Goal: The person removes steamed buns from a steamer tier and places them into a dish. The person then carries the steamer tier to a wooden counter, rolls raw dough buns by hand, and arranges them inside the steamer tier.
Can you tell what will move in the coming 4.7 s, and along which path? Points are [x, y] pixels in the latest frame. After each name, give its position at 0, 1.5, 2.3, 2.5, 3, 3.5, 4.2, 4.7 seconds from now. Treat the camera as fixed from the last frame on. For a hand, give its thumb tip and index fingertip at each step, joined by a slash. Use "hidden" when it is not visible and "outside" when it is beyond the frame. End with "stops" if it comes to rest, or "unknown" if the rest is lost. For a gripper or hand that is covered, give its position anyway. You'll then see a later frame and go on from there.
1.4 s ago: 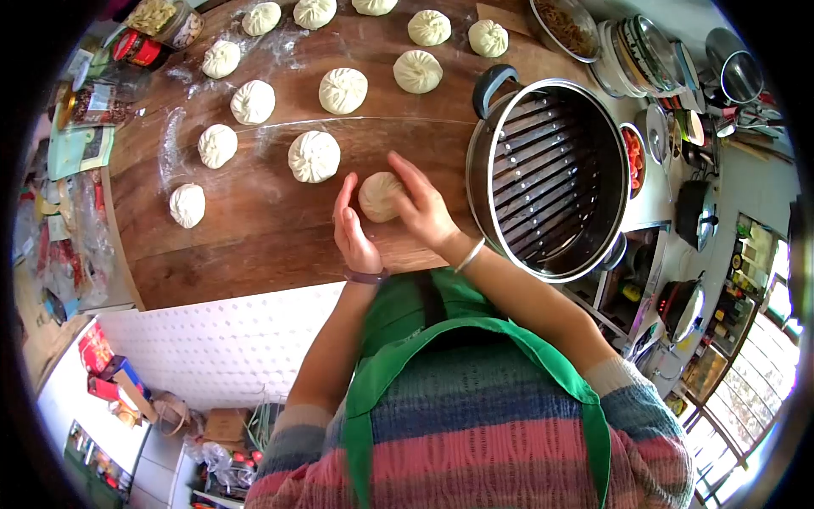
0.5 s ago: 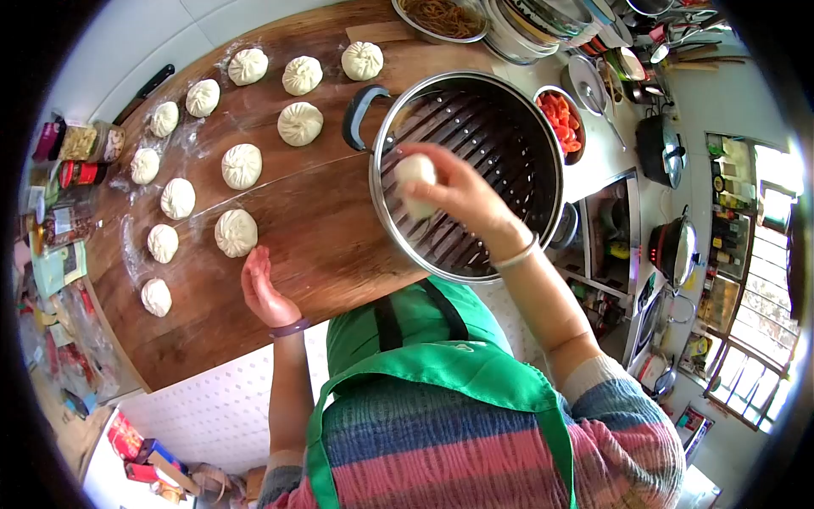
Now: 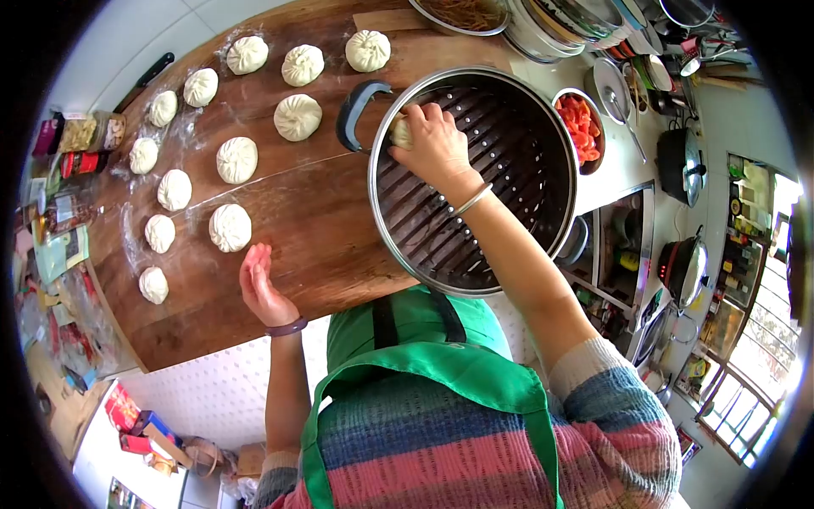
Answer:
raw pleated dough bun: [230, 228] [234, 248] [249, 253] [315, 237] [463, 106] [453, 106] [460, 110] [460, 110]
left hand: [253, 265]/[252, 247] [190, 261]/[196, 229] [212, 290]/[216, 262] [214, 288]/[218, 254] [241, 263]/[245, 233] [245, 257]/[249, 229] [219, 243]/[218, 221] [201, 177]/[209, 154]
right hand: [398, 152]/[410, 114] [239, 243]/[235, 219] [246, 273]/[233, 242] [293, 244]/[291, 207] [447, 118]/[462, 89] [438, 119]/[456, 90] [470, 78]/[482, 63] [224, 158]/[231, 139]

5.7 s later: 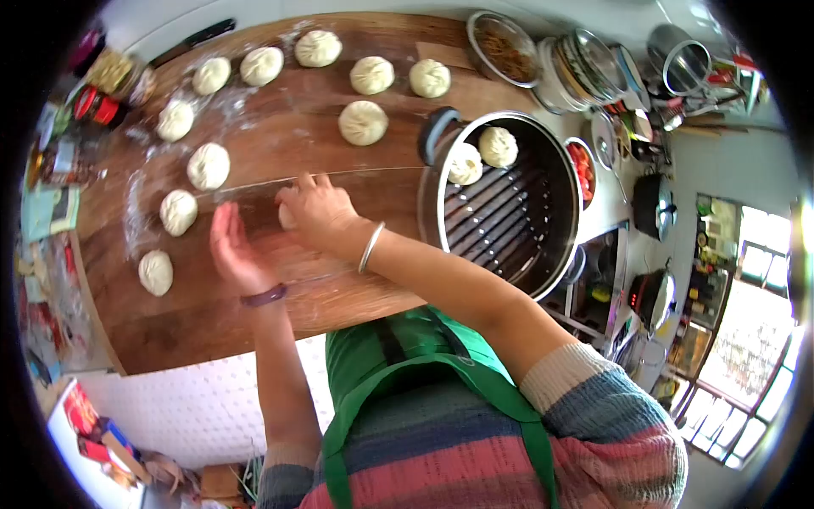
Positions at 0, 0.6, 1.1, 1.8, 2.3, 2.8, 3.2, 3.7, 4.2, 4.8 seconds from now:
raw pleated dough bun: [296, 213] [534, 175] [529, 159] stops
raw pleated dough bun: [362, 122] [362, 122] [362, 122] [362, 122] [364, 123] [350, 157] [341, 169] [366, 229] [450, 209] [446, 209]
left hand: [216, 232]/[220, 205] [257, 222]/[261, 200] [282, 209]/[281, 191] [272, 219]/[272, 198] [331, 137]/[326, 123] [305, 137]/[317, 118] [249, 172]/[268, 148] [258, 202]/[276, 178] [279, 213]/[291, 192] [274, 221]/[284, 201]
right hand: [294, 223]/[290, 199] [525, 173]/[540, 158] [519, 160]/[535, 146] [551, 160]/[565, 154] [356, 106]/[366, 95] [371, 132]/[373, 118] [332, 189]/[329, 134] [363, 242]/[354, 206] [450, 225]/[452, 190] [448, 228]/[447, 185]

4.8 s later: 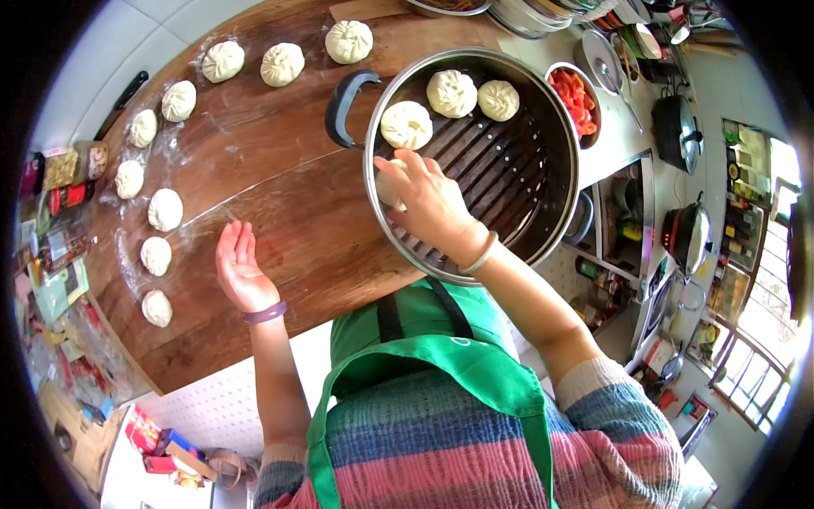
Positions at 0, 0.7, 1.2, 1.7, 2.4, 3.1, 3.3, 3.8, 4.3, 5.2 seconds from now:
raw pleated dough bun: [164, 209] [164, 209] [171, 213] [218, 245] [228, 251] [403, 252] [442, 229] [431, 227] hidden hidden
raw pleated dough bun: [155, 256] [155, 256] [155, 256] [155, 256] [155, 256] [155, 256] [155, 256] [155, 256] [155, 256] [176, 250]
left hand: [218, 250]/[227, 225] [184, 274]/[181, 258] [157, 262]/[159, 246] [184, 273]/[184, 243] [182, 290]/[181, 258] [188, 297]/[187, 267] [195, 287]/[198, 254] [199, 288]/[203, 258] [181, 314]/[176, 297] [136, 275]/[136, 246]
right hand: [398, 207]/[382, 161] [183, 203]/[174, 179] [181, 228]/[154, 213] [203, 228]/[209, 198] [230, 267]/[209, 224] [384, 282]/[385, 231] [428, 246]/[432, 213] [419, 246]/[423, 211] [321, 252]/[309, 216] [159, 254]/[157, 237]

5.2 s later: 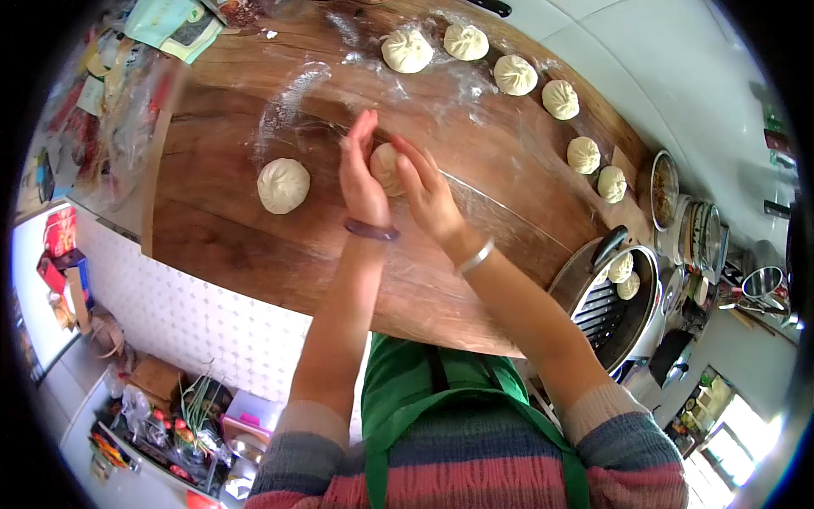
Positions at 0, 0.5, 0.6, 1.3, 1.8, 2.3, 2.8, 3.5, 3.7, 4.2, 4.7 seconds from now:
raw pleated dough bun: [392, 169] [412, 198] [407, 193] [589, 344] [560, 353] [560, 356] hidden hidden hidden hidden [563, 358]
raw pleated dough bun: [282, 186] [282, 186] [282, 186] [282, 186] [282, 186] [282, 186] [282, 186] [301, 190] [300, 187] [306, 187] [348, 221]
left hand: [343, 140]/[364, 113] [331, 182]/[357, 149] [320, 206]/[340, 173] [382, 268]/[404, 236] [447, 302]/[464, 270] [438, 317]/[452, 284] [298, 290]/[286, 259] [238, 194]/[255, 161] [251, 175]/[269, 146] [227, 195]/[244, 162] [251, 217]/[259, 192]
right hand: [401, 161]/[398, 139] [415, 211]/[432, 163] [395, 220]/[394, 169] [585, 357]/[602, 334] [557, 368]/[574, 347] [564, 366]/[576, 346] [565, 330]/[560, 307] [330, 150]/[323, 141] [300, 169]/[295, 157] [289, 193]/[303, 148] [342, 242]/[344, 215]

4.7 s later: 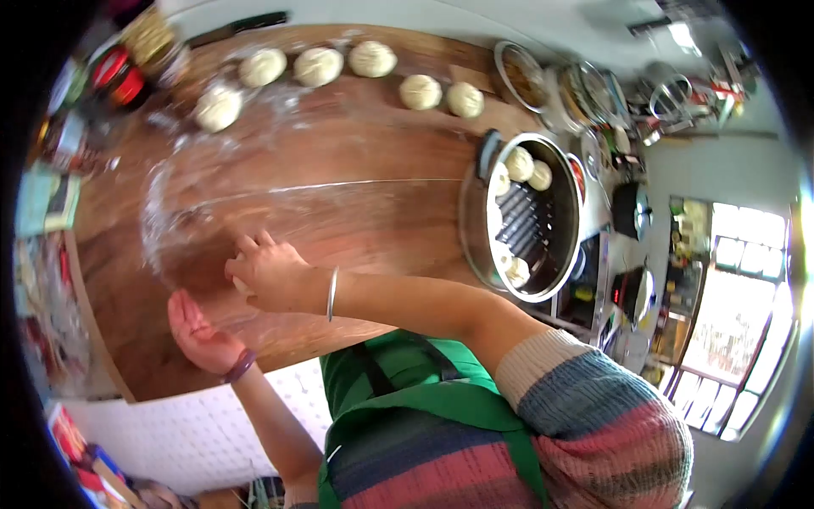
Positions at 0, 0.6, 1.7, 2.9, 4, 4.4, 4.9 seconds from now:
raw pleated dough bun: [249, 276] [548, 208] [550, 201] stops
raw pleated dough bun: [420, 92] [420, 92] [420, 92] [144, 237] [511, 222] [520, 202] [515, 199]
left hand: [177, 321]/[173, 297] [344, 200]/[335, 186] [358, 201]/[351, 185] [221, 364]/[205, 352] [326, 250]/[321, 229] [375, 229]/[371, 210] [376, 223]/[372, 202]
right hand: [253, 296]/[241, 274] [544, 207]/[556, 198] [559, 153]/[573, 137] [145, 255]/[130, 228] [514, 240]/[509, 203] [515, 210]/[527, 189] [508, 206]/[526, 182]

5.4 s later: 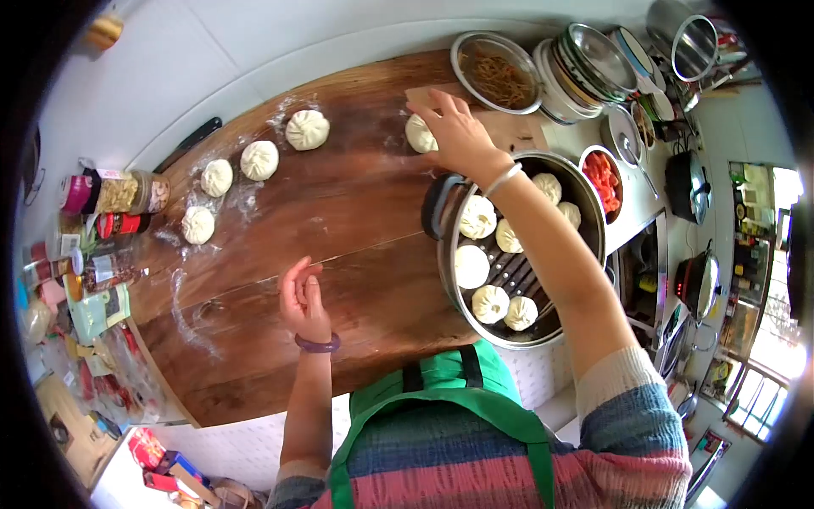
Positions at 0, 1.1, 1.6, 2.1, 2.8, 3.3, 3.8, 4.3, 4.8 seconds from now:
raw pleated dough bun: [424, 132] [316, 337] [175, 321] [268, 343] [559, 266] [568, 256] stops
raw pleated dough bun: [307, 129] [307, 129] [307, 129] [307, 129] [307, 129] [307, 129] [307, 129] [307, 129] [305, 173]
left hand: [309, 278]/[306, 261] [238, 363]/[233, 355] [237, 391]/[230, 387] [239, 385]/[233, 382] [297, 306]/[296, 292] [313, 291]/[312, 277] [315, 288]/[315, 279] [278, 294]/[276, 284] [251, 313]/[251, 306]
right hand: [427, 148]/[412, 104] [324, 349]/[296, 336] [182, 332]/[169, 314] [280, 352]/[257, 341] [544, 274]/[567, 249] [555, 260]/[576, 245] [560, 259]/[587, 239] [311, 158]/[297, 118] [304, 192]/[293, 162]

